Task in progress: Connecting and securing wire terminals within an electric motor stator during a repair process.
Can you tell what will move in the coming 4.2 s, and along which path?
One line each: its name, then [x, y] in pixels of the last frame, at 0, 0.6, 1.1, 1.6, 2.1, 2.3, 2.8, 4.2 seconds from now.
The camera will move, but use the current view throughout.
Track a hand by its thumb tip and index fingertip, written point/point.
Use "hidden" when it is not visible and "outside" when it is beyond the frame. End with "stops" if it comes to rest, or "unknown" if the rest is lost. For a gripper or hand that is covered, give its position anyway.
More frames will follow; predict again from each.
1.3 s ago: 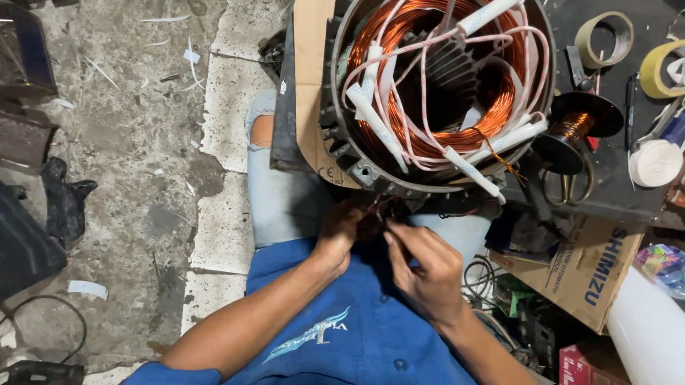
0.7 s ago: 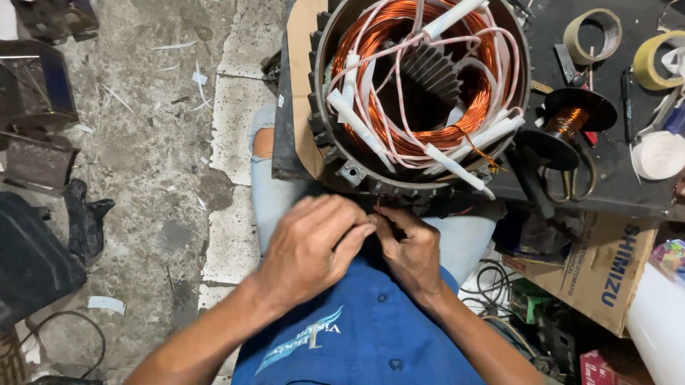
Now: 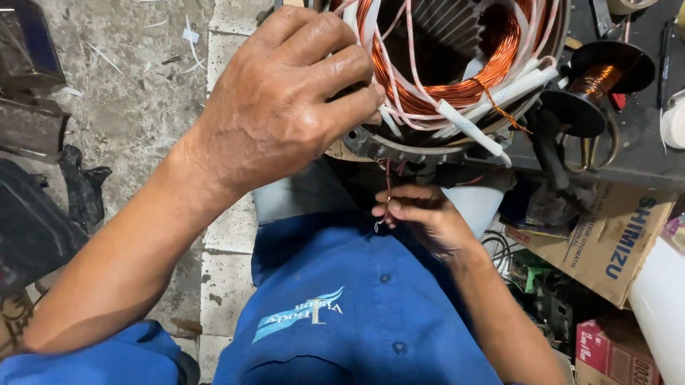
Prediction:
pink lead wires with ring terminals: [389, 192] [382, 181] [384, 178] [381, 193] [387, 207] [384, 206] [385, 200] hidden
white sleeved wire joint: [383, 113] [387, 105] [344, 74] [344, 74] [344, 74] [344, 74] [344, 74] [383, 124]
left hand: [372, 95]/[372, 87] [394, 105]/[365, 99] [384, 179]/[373, 171] [395, 191]/[388, 207] [395, 200]/[388, 206] [394, 200]/[391, 199] [391, 190]/[392, 187] [352, 118]/[372, 102]
right hand: [393, 209]/[380, 197] [375, 201]/[373, 193] [377, 204]/[381, 197] [381, 224]/[377, 217] [391, 233]/[381, 234] [390, 232]/[380, 233] [387, 236]/[388, 228] [397, 139]/[394, 124]

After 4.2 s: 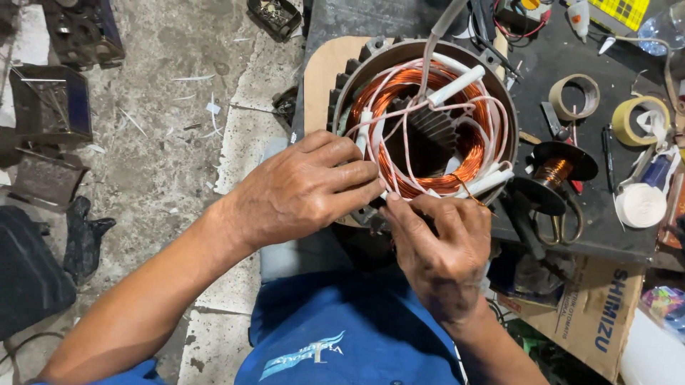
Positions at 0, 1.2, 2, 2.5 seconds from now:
white sleeved wire joint: [380, 190] [379, 195] [379, 202] [353, 198]
left hand: [362, 190]/[377, 180] [358, 176]/[357, 173] [353, 177]/[369, 163] [342, 173]/[372, 167]
right hand: [394, 205]/[393, 194] [382, 200]/[383, 195] [580, 187]/[594, 180] [550, 212]/[565, 201]

